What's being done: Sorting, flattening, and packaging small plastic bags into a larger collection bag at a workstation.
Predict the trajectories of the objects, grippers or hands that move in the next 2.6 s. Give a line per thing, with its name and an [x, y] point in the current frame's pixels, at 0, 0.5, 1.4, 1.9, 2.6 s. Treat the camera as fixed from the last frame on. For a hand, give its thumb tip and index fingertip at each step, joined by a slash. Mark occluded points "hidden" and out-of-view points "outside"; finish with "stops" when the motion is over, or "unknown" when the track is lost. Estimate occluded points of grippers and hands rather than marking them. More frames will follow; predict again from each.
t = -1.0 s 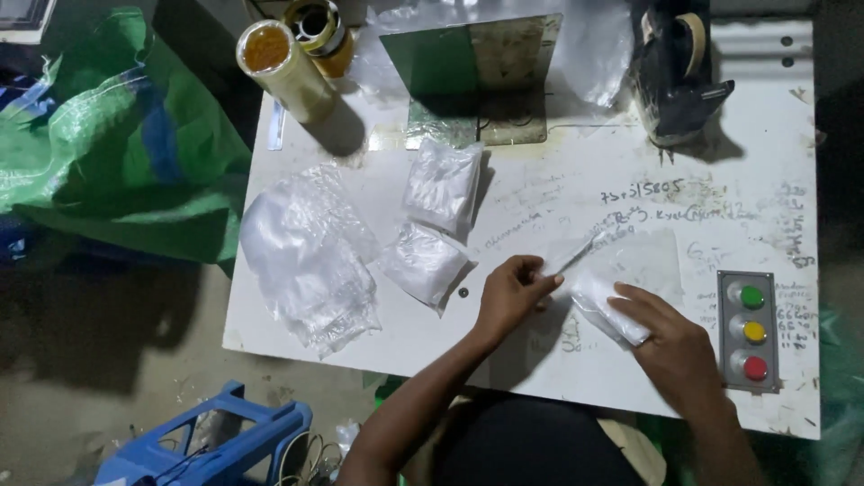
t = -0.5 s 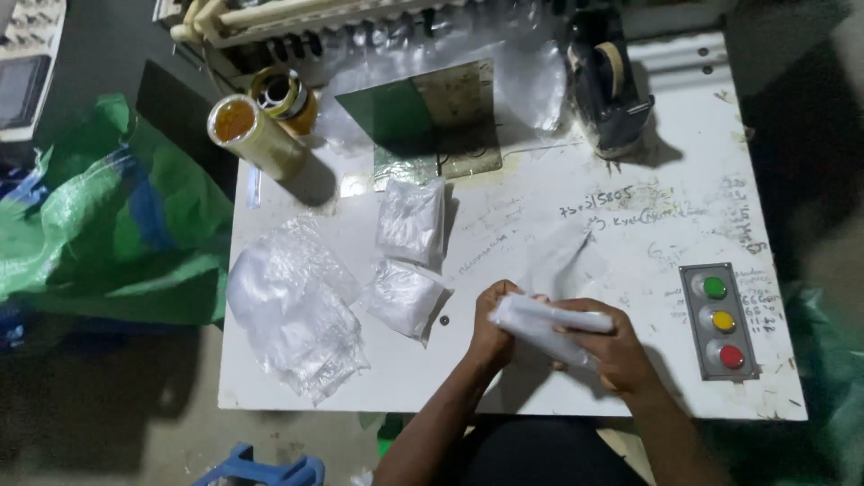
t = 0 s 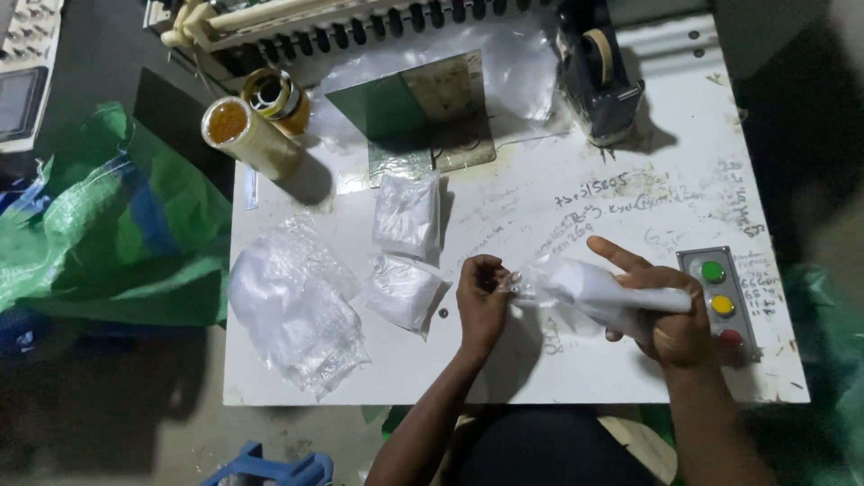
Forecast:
folded bundle of white plastic bags: [618, 296] [582, 286] [562, 238] [486, 285] [578, 296]
clear plastic packaging bag: [556, 281] [558, 282] [561, 234] [489, 286] [573, 297]
left hand: [516, 275]/[501, 261] [523, 281]/[525, 288] [548, 296]/[551, 295] [529, 311]/[527, 283] [540, 292]/[544, 287]
right hand: [619, 302]/[616, 283] [590, 293]/[586, 277] [579, 272]/[574, 273] [552, 293]/[536, 290] [551, 324]/[545, 288]

